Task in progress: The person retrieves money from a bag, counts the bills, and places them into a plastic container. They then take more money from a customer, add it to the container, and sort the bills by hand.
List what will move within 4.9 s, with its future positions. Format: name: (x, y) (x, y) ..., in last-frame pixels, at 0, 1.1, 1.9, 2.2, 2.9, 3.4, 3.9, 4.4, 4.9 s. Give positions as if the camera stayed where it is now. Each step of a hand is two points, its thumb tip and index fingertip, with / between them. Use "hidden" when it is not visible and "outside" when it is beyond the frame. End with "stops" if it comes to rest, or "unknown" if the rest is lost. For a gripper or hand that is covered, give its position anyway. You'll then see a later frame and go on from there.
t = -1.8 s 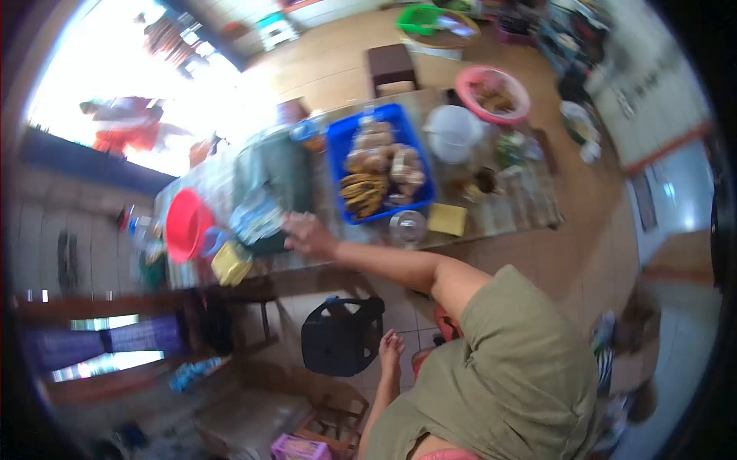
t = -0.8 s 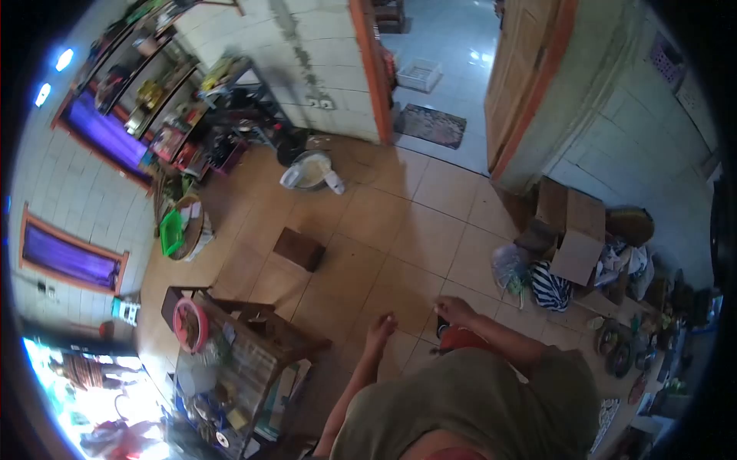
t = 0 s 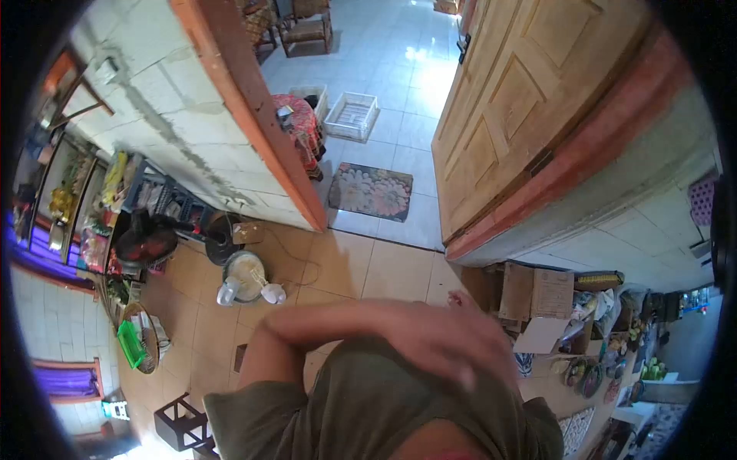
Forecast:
beige shoulder bag with long strap: hidden (269, 129) (269, 129) (269, 129) (272, 121) (260, 109) (260, 110) (274, 102) (268, 108)
left hand: (472, 384)/(506, 376) (302, 98)/(299, 98) (312, 136)/(308, 141) (303, 107)/(302, 109) (280, 114)/(282, 116) (259, 103)/(264, 105) (262, 105)/(267, 113) (277, 104)/(279, 104) (271, 102)/(272, 103)
right hand: (450, 299)/(450, 292) (297, 93)/(293, 94) (319, 110)/(319, 115) (280, 102)/(280, 105) (249, 112)/(241, 118) (268, 88)/(265, 90) (274, 86)/(271, 90) (258, 86)/(254, 86) (273, 91)/(269, 94)

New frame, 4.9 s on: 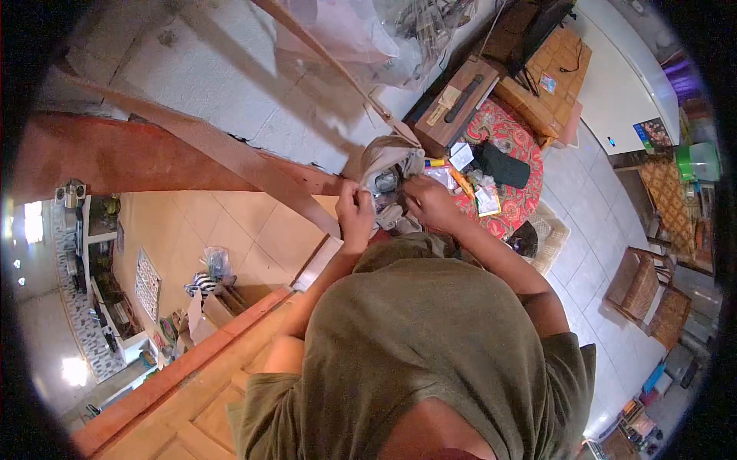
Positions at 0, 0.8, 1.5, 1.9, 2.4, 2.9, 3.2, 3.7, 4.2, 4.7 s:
beige shoulder bag with long strap: (388, 178) (392, 175) (393, 176) (400, 176) (414, 180) (413, 180) (415, 180) (407, 182) (389, 177) (381, 186)
bunch of crumpled banknotes: hidden (459, 181) (416, 177) (461, 203) (451, 192) (440, 182) (433, 175) (475, 243) (454, 221) (429, 197)
left hand: (362, 187)/(360, 187) (370, 183)/(368, 185) (370, 187)/(368, 187) (375, 184)/(374, 185) (401, 198)/(398, 198) (405, 193)/(400, 192) (401, 193)/(396, 193) (394, 191)/(391, 188) (397, 206)/(390, 200) (361, 203)/(354, 207)
right hand: (411, 198)/(404, 188) (460, 168)/(458, 171) (431, 170)/(427, 173) (454, 192)/(463, 197) (430, 182)/(446, 172) (426, 182)/(427, 179) (437, 172)/(431, 173) (456, 209)/(454, 208) (416, 213)/(417, 204) (422, 162)/(421, 150)

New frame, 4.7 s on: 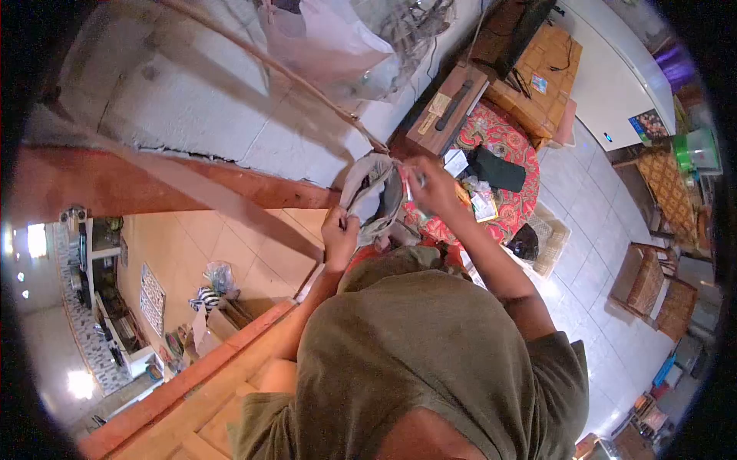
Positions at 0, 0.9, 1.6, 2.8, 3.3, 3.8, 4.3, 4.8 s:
beige shoulder bag with long strap: (373, 198) (361, 198) (378, 214) (372, 246) (342, 229) (329, 240) (339, 247) (342, 254)
bunch of crumpled banknotes: (419, 207) (392, 204) (409, 256) (402, 284) (383, 303) (379, 295) (383, 300) (389, 305)
left hand: (353, 216)/(346, 220) (343, 198)/(340, 193) (356, 227)/(364, 221) (352, 251)/(349, 240) (332, 246)/(330, 232) (310, 247)/(307, 232) (325, 257)/(318, 239) (329, 263)/(321, 245)
right hand: (410, 173)/(408, 161) (390, 202)/(396, 198) (395, 223)/(407, 223) (406, 249)/(386, 246) (351, 263)/(348, 247) (359, 267)/(351, 254) (368, 275)/(359, 262) (371, 278)/(368, 269)

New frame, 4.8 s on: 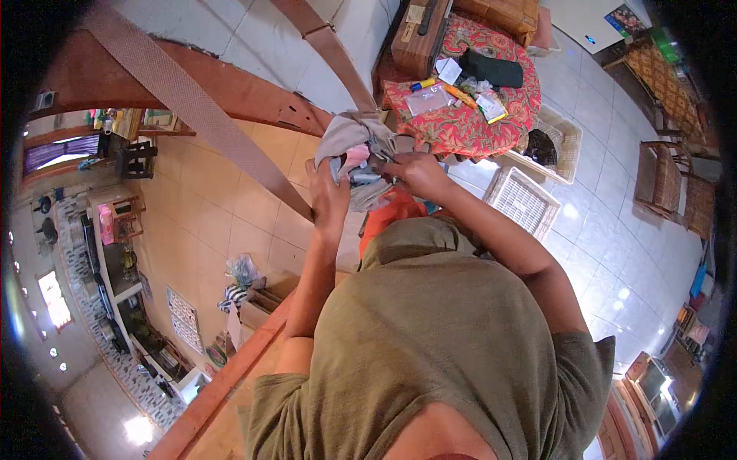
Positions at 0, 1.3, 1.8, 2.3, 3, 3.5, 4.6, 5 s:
beige shoulder bag with long strap: (357, 159) (354, 153) (346, 151) (368, 136) (372, 109) (404, 108) (354, 132) (249, 167)
bunch of crumpled banknotes: (426, 205) (409, 198) (418, 200) (406, 182) (415, 121) (446, 98) (437, 112) (243, 180)
left hand: (345, 174)/(331, 155) (351, 170)/(337, 151) (336, 165)/(328, 145) (355, 157)/(350, 133) (376, 115)/(375, 117) (353, 122)/(341, 114) (370, 160)/(359, 143) (254, 187)/(243, 150)
right hand: (397, 179)/(391, 168) (386, 170)/(372, 147) (393, 175)/(374, 157) (391, 153)/(387, 146) (398, 73)/(385, 82) (447, 57)/(432, 61) (424, 115)/(431, 102) (214, 175)/(217, 167)

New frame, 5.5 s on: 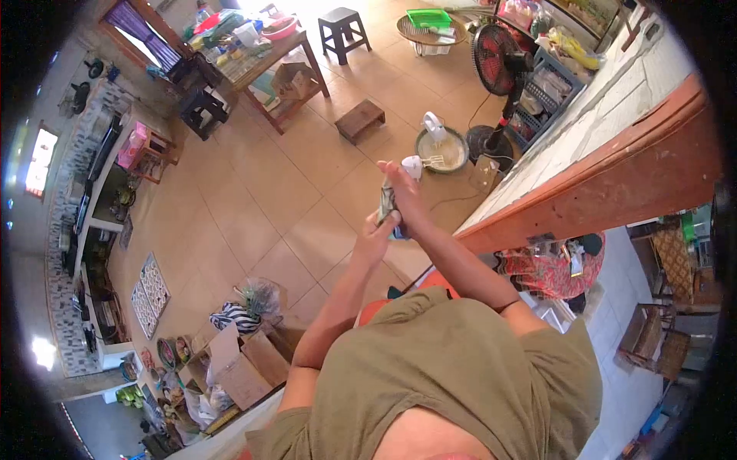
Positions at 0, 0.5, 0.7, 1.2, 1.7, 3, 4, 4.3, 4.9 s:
bunch of crumpled banknotes: (388, 205) (384, 139) (432, 96) (555, 57) hidden (473, 0) (166, 97) (154, 89) (151, 47)
orange plastic tub: hidden hidden hidden hidden hidden outside (169, 117) (156, 102) (140, 77)
orange printed tub lid: hidden hidden hidden hidden hidden outside (165, 100) (154, 89) (134, 54)
left hand: (396, 210)/(401, 209) (385, 148)/(390, 147) (431, 105)/(431, 110) outside unknown
right hand: (392, 163)/(382, 163) (395, 133)/(388, 138) (435, 90)/(435, 88) (561, 55)/(563, 51) (563, 174)/(582, 188) outside (164, 98)/(162, 100) (153, 90)/(153, 90) (148, 50)/(150, 48)

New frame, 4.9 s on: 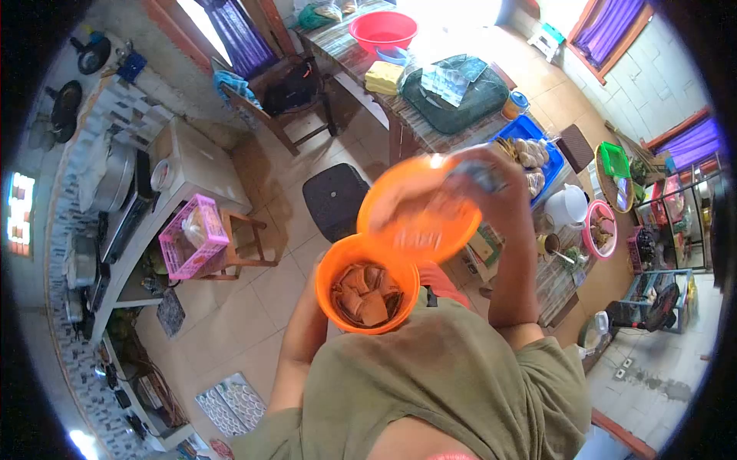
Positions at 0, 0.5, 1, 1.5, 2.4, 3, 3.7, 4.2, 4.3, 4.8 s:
bunch of crumpled banknotes: (479, 176) (378, 74) (329, 44) (341, 60) (390, 2) outside (405, 17) (410, 24) stops
orange plastic tub: (367, 285) (326, 121) (316, 86) (302, 101) (319, 9) (336, 34) (325, 45) (343, 31) (345, 30) (350, 25)
orange printed tub lid: (419, 212) (340, 71) (312, 48) (320, 63) (329, 2) (344, 24) (300, 29) (321, 19) (322, 18) (330, 14)
left hand: (357, 228)/(388, 225) (314, 99)/(331, 103) (310, 71)/(323, 76) (284, 84)/(298, 86) outside/(322, 15) (331, 17)/(334, 25) (309, 39)/(306, 41) (330, 30)/(324, 30) (331, 30)/(326, 29) (337, 27)/(332, 25)
right hand: (451, 174)/(455, 158) (366, 79)/(369, 73) (330, 38)/(324, 35) (343, 47)/(341, 51) outside outside (407, 11)/(409, 11) (413, 18)/(414, 18) stops

